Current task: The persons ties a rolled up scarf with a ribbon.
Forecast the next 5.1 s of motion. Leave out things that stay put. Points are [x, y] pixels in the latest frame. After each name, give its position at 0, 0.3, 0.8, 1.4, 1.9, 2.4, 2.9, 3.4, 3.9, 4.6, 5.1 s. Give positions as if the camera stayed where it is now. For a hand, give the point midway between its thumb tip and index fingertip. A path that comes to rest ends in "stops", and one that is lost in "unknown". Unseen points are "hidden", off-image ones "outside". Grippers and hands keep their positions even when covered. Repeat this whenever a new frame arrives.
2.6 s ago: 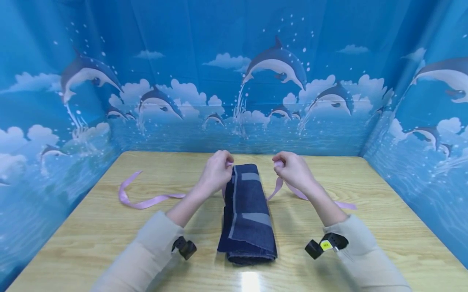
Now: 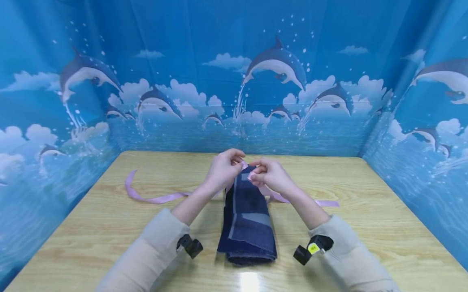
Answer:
pink satin ribbon: [263, 190] [259, 190] [256, 188] [255, 186] [248, 177] [247, 180] [247, 178] [246, 183] stops
right hand: [249, 170] [247, 170] [244, 172] [245, 170] [250, 171] [251, 172] [254, 171] [261, 168] [274, 163] [280, 164] [288, 165]

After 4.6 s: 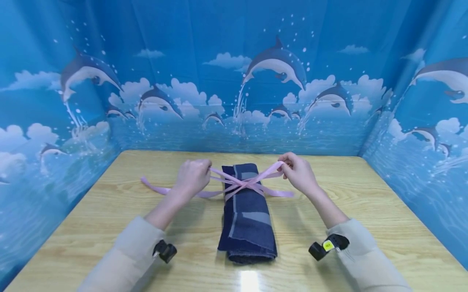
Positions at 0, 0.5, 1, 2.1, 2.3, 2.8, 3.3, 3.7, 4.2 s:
left hand: [207, 167] [202, 167] [191, 167] [171, 168] [168, 167] [161, 167] [155, 167] [152, 168] [150, 170]
right hand: [281, 163] [288, 165] [297, 165] [312, 167] [316, 167] [326, 168] [336, 168] [343, 169] [350, 170]

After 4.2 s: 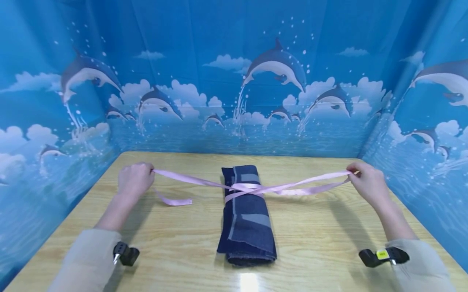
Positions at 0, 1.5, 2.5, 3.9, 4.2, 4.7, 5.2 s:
left hand: [149, 171] [136, 175] [130, 193] [139, 192] [149, 189] [184, 186] [211, 195]
right hand: [349, 172] [377, 176] unknown

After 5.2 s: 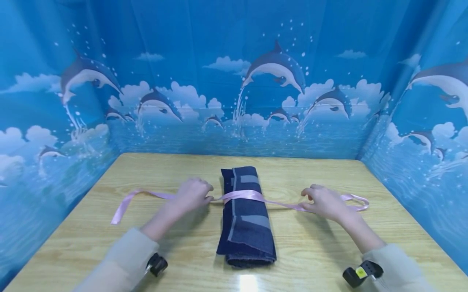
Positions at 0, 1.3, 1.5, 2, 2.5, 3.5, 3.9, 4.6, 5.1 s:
left hand: [210, 196] [214, 204] [212, 203] [205, 197] [203, 193] [204, 186] [202, 186] [203, 182] [213, 165]
right hand: [302, 201] [282, 211] [284, 210] [288, 203] [294, 193] [295, 182] [293, 177] [292, 175] [291, 167]

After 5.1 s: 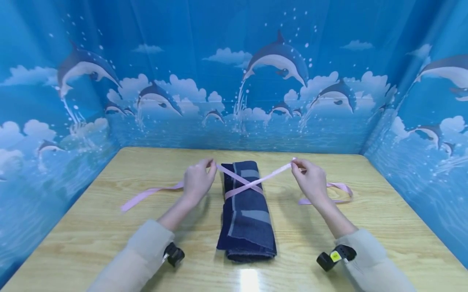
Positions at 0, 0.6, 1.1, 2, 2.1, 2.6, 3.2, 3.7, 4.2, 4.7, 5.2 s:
left hand: [213, 161] [221, 154] [226, 154] [232, 151] [232, 150] [238, 151] [245, 153] [247, 155] [247, 155] [244, 159] [247, 159]
right hand: [293, 162] [286, 150] [278, 148] [267, 153] [266, 153] [257, 154] [247, 158] [245, 158] [245, 160] [246, 157] [247, 156]

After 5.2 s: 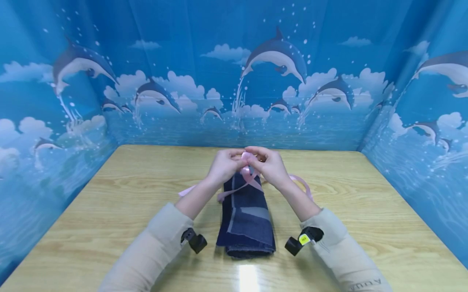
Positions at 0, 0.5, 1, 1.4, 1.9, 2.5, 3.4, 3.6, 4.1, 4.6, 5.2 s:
right hand: [246, 153] [246, 155] [247, 160] [247, 163] [248, 160] [249, 156] [248, 163] [246, 165] [247, 166] [247, 165] [249, 158]

